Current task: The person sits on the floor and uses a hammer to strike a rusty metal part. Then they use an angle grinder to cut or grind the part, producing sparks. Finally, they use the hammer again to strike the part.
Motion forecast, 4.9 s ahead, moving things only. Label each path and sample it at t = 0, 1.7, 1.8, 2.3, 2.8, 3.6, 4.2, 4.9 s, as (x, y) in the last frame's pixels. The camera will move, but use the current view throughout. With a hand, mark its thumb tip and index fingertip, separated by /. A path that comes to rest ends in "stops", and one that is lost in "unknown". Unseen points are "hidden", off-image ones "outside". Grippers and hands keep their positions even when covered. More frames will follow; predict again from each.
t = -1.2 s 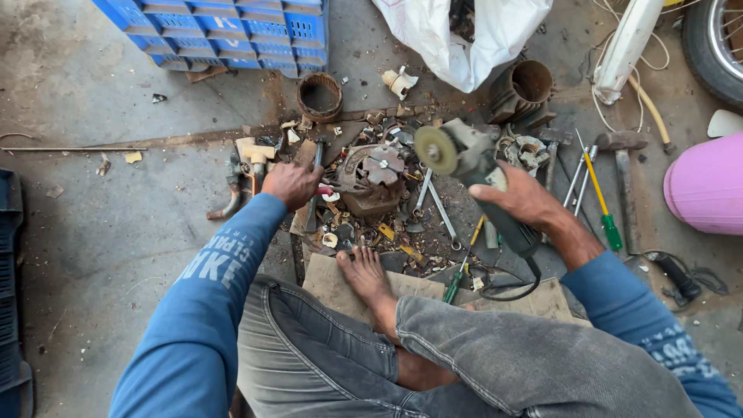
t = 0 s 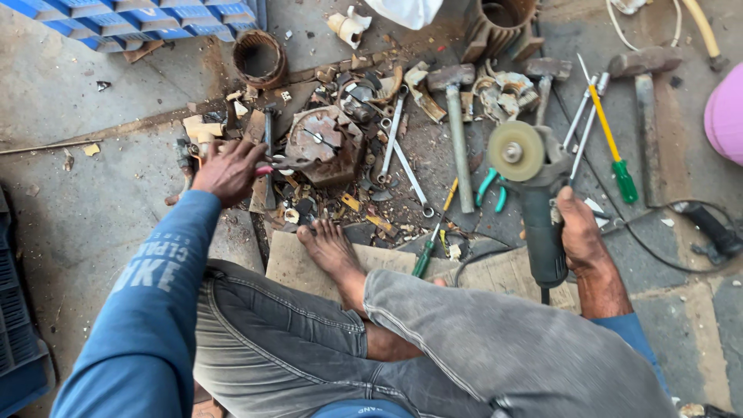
angle grinder: (537, 203) (737, 360) outside (676, 350) hidden hidden hidden hidden
pink-handled pliers: (279, 166) hidden hidden hidden hidden hidden hidden (219, 354)
right hand: (570, 188)/(533, 199) (738, 351)/(726, 348) (716, 375)/outside (656, 363)/(672, 348) (671, 168)/(688, 156) (466, 136)/(476, 119) (454, 149)/(477, 132) (458, 140)/(457, 144)

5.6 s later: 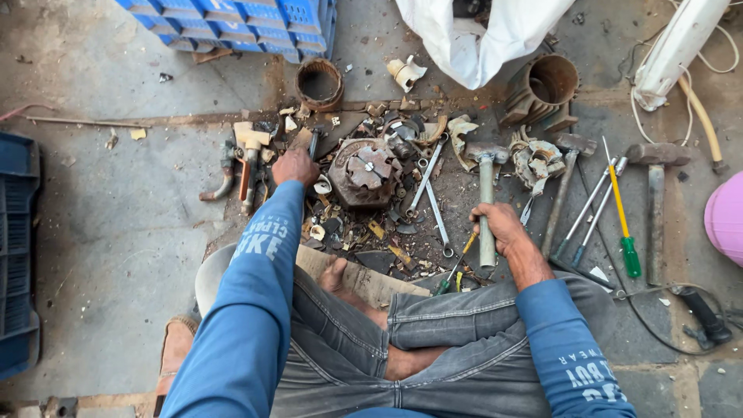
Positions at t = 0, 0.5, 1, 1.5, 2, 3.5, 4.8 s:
hammer with grey-green pipe handle: (486, 197) (486, 195) (487, 197) (485, 196) (485, 198) (488, 202) (513, 189)
steel chisel: (311, 151) (298, 135) (373, 148) (387, 161) (402, 144) (409, 134) (417, 138)
left hand: (317, 161)/(303, 159) (306, 148)/(303, 130) (384, 159)/(375, 138) (397, 172)/(394, 150) (414, 157)/(409, 140) (426, 142)/(407, 156) (426, 149)/(417, 148)
right hand: (475, 209)/(473, 212) (473, 205)/(470, 210) (473, 206)/(471, 209) (470, 200)/(466, 203) (470, 202)/(467, 205) (491, 235)/(477, 232) (528, 230)/(514, 238)

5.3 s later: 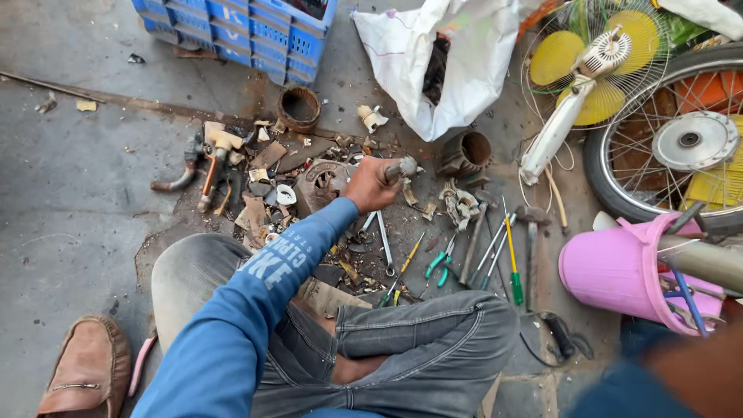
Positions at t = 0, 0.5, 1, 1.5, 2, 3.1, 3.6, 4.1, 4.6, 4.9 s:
hammer with grey-green pipe handle: (702, 261) (560, 321) (496, 320) (472, 322) (459, 319) (442, 303) (440, 302) (439, 308) (484, 272) (638, 258)
steel chisel: (395, 172) (367, 152) (365, 143) (371, 153) (342, 141) (325, 158) (333, 164) (371, 169) (376, 160) (384, 161)
left hand: (399, 180)/(399, 176) (386, 166)/(376, 170) (385, 156)/(363, 161) (385, 167)/(364, 169) (370, 145)/(352, 153) (358, 154)/(333, 166) (367, 162)/(345, 173) (392, 163)/(379, 179) (392, 161)/(385, 166) (391, 163)/(384, 165)
right hand: outside/(673, 278) (568, 345)/(520, 321) (511, 333)/(474, 326) (481, 331)/(454, 333) (469, 326)/(442, 330) (431, 319)/(430, 315) (429, 318)/(428, 314) (426, 318)/(427, 315) (497, 289)/(467, 288) outside/(674, 237)

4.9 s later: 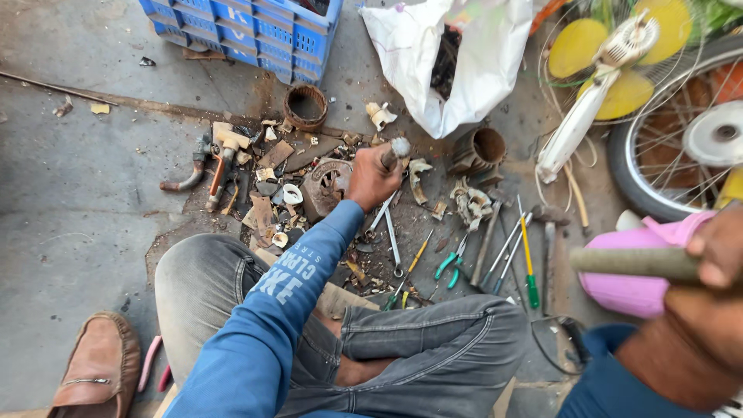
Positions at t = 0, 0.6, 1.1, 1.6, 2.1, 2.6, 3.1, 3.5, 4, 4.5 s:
hammer with grey-green pipe handle: (662, 264) outside outside (722, 273) (504, 261) (657, 381) (453, 348) (448, 340) (546, 237) (448, 197)
steel chisel: (390, 159) (394, 161) (399, 166) (398, 172) (396, 177) (332, 136) (314, 143) (342, 136) (365, 142) (368, 136)
left hand: (398, 161)/(391, 163) (401, 165)/(404, 156) (406, 174)/(405, 168) (408, 178)/(410, 168) (402, 182)/(407, 165) (363, 136)/(347, 143) (348, 138)/(331, 150) (368, 135)/(353, 150) (384, 142)/(372, 152) (383, 135)/(373, 142)
right hand: outside/(703, 241) outside outside (674, 320)/(610, 322) (497, 285)/(479, 296) (723, 413)/(643, 354) (429, 367)/(438, 377) (425, 361)/(433, 369) (551, 275)/(514, 289) (468, 229)/(468, 256)

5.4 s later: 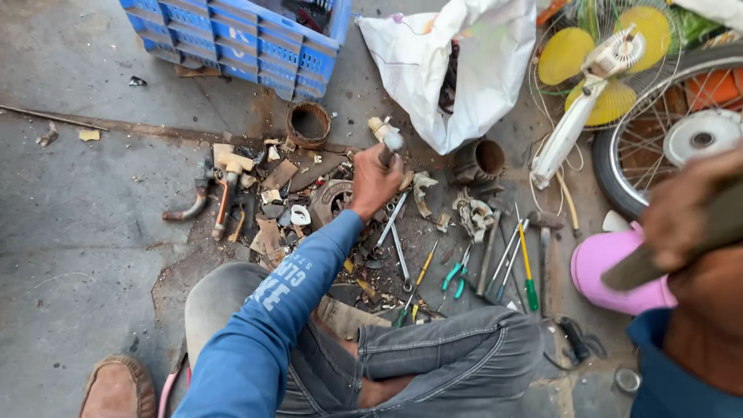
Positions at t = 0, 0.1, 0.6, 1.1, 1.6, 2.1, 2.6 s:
hammer with grey-green pipe handle: (691, 238) (657, 203) (709, 245) (521, 215) (437, 201) (441, 235) (435, 335)
steel chisel: (385, 153) (390, 155) (383, 154) (372, 155) (374, 174) (366, 172) (324, 141)
left hand: (395, 155)/(389, 164) (395, 158)/(390, 166) (390, 158)/(384, 164) (388, 158)/(377, 164) (390, 170)/(380, 176) (385, 172)/(376, 181) (345, 115)/(326, 127)
right hand: (703, 200)/(644, 207) (645, 163)/(597, 171) (735, 199)/(683, 189) (538, 236)/(512, 256) (446, 215)/(452, 238) (454, 257)/(440, 279) (443, 335)/(425, 352)

